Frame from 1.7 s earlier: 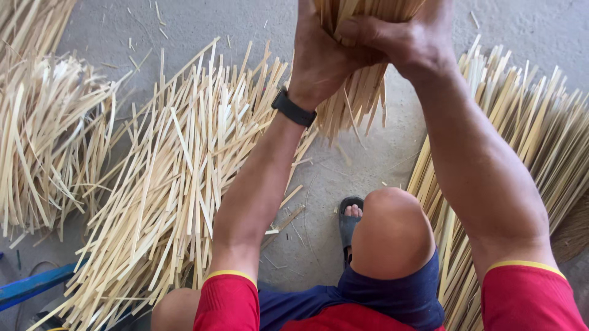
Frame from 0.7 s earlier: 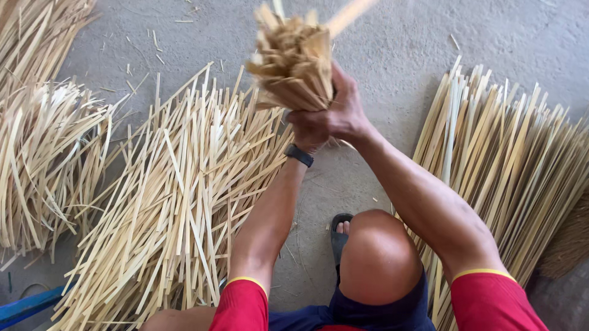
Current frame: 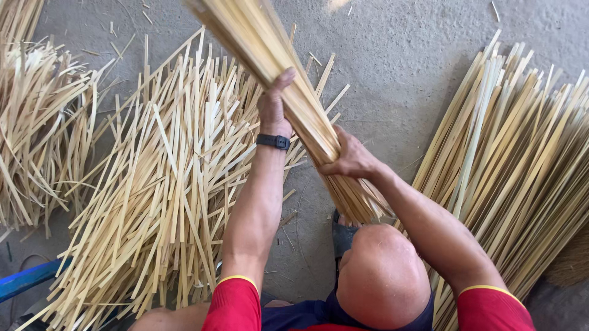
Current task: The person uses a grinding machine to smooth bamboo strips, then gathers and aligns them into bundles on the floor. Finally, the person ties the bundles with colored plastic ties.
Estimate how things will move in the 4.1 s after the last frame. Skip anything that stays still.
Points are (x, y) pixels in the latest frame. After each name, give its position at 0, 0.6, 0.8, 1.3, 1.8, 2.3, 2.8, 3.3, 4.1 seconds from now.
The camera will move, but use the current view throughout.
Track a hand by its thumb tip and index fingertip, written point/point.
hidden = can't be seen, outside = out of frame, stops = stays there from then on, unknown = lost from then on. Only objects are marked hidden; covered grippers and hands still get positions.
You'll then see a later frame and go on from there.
bundle of bamboo strips: (294, 101) (354, 60) (356, 50) (374, 19) (384, 48) stops
bundle of bamboo strips: hidden hidden hidden hidden hidden hidden hidden (228, 169) (267, 166)
left hand: (293, 79)/(282, 75) (360, 32)/(347, 20) (361, 20)/(354, 17) (288, 167)/(270, 155) (239, 189)/(198, 168) (193, 201)/(144, 170) (155, 183)/(100, 175) (226, 208)/(208, 188) (269, 204)/(231, 183)
right hand: (324, 171)/(328, 128) (340, 122)/(336, 107) (345, 108)/(349, 90) (377, 72)/(414, 17) (313, 164)/(315, 167) (254, 213)/(261, 217) (228, 208)/(234, 214) (224, 194)/(223, 195) (272, 186)/(265, 186)

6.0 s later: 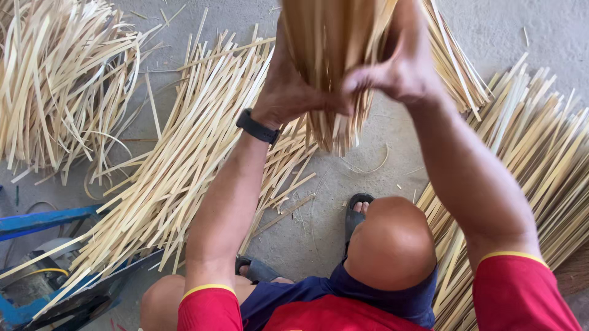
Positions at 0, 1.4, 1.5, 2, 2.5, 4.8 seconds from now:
bundle of bamboo strips: (336, 64) (364, 80) (375, 66) (356, 88) (322, 89) (416, 69)
left hand: (353, 107)/(317, 7) (400, 109)/(395, 12) (414, 98)/(400, 12) (388, 140)/(379, 70) (379, 126)/(360, 89) (207, 176)/(194, 166)

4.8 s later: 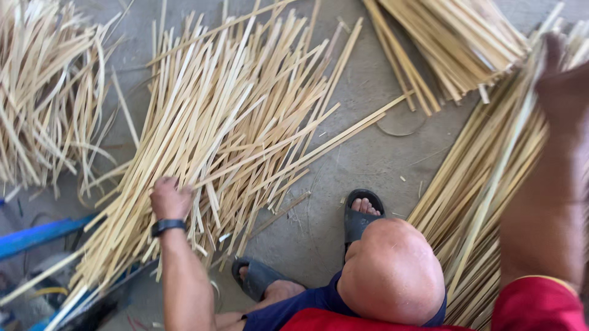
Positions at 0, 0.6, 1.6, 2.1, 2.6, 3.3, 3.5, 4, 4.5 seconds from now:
bundle of bamboo strips: hidden hidden hidden (207, 141) (266, 150) (273, 158) (272, 162) (262, 161) (277, 154)
left hand: (191, 186)/(176, 176) (234, 199)/(213, 166) (182, 162)/(126, 143) (203, 179)/(178, 162) (268, 193)/(243, 164) (240, 156)/(227, 134) (256, 152)/(254, 141) (240, 165)/(202, 147) (282, 185)/(252, 160)
right hand: (566, 83)/(559, 99) (310, 161)/(310, 168) (272, 187)/(277, 194) (226, 157)/(227, 160) (266, 165)/(270, 169) (268, 180)/(268, 182) (262, 178)/(264, 175) (271, 181)/(268, 169) (289, 164)/(279, 148)

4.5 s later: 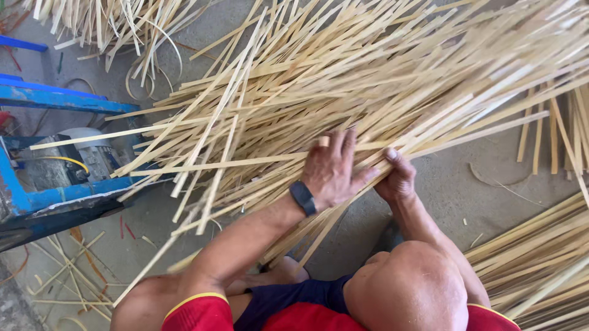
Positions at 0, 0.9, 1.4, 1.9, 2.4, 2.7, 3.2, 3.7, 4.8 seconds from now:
bundle of bamboo strips: (377, 138) (387, 98) (387, 27) (458, 57) (512, 93) (536, 86) (483, 111) (501, 83) (498, 76)
left hand: (371, 172)/(347, 131) (382, 158)/(376, 69) (429, 29)/outside outside outside outside outside outside (501, 182)/(490, 107)
right hand: (387, 154)/(374, 132) (399, 116)/(388, 99) outside (487, 137)/outside (562, 254)/outside outside outside outside (526, 142)/(512, 94)

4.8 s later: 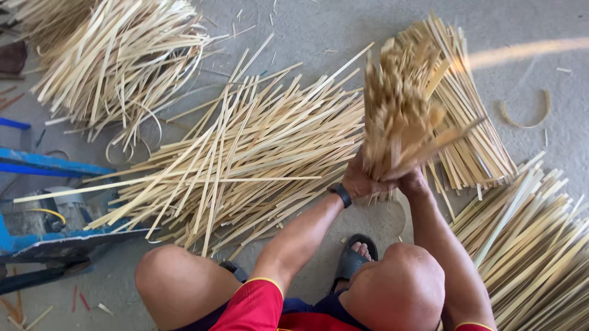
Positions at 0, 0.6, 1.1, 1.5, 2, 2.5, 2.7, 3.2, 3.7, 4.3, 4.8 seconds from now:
bundle of bamboo strips: (396, 133) (340, 140) (438, 113) (450, 118) (439, 131) stops
bundle of bamboo strips: (253, 156) (253, 156) (253, 156) (253, 156) (253, 156) (253, 156) (253, 156) (253, 156) (266, 156) (272, 161) (269, 165)
left hand: (396, 188)/(379, 143) (345, 143)/(358, 135) (442, 102)/(433, 105) (355, 208)/(343, 163) (311, 180)/(307, 166) (314, 197)/(303, 171) (294, 175)/(293, 161) (224, 149)/(203, 114) (228, 171)/(222, 146) (239, 170)/(218, 127) (244, 182)/(240, 167)
right hand: (399, 159)/(393, 137) (360, 206)/(379, 157) (441, 152)/(465, 135) (435, 138)/(483, 112) (432, 202)/(439, 210) (571, 195)/(556, 194) (501, 163)/(492, 164) (327, 186)/(327, 180) (293, 190)/(295, 198) (275, 197)/(277, 201) (268, 171)/(271, 180)

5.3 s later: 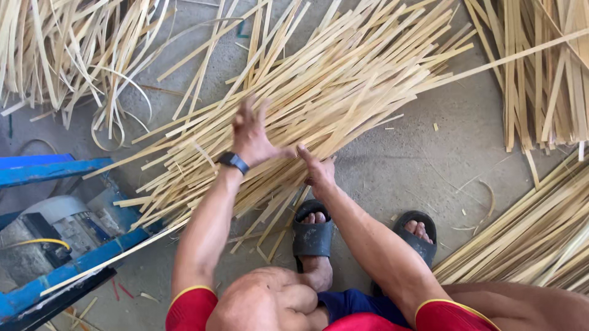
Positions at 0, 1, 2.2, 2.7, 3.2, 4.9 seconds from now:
bundle of bamboo strips: (304, 115) (313, 115) (290, 66) (288, 90) (269, 101) (291, 79)
left hand: (291, 150)/(264, 99) (224, 76)/(189, 50) (258, 104)/(260, 86) (274, 117)/(235, 81) (217, 177)/(195, 164) (305, 156)/(281, 124)
right hand: (302, 146)/(311, 149) (311, 148)/(314, 149) (279, 102)/(287, 94) (316, 116)/(326, 118) (336, 122)/(342, 128) outside

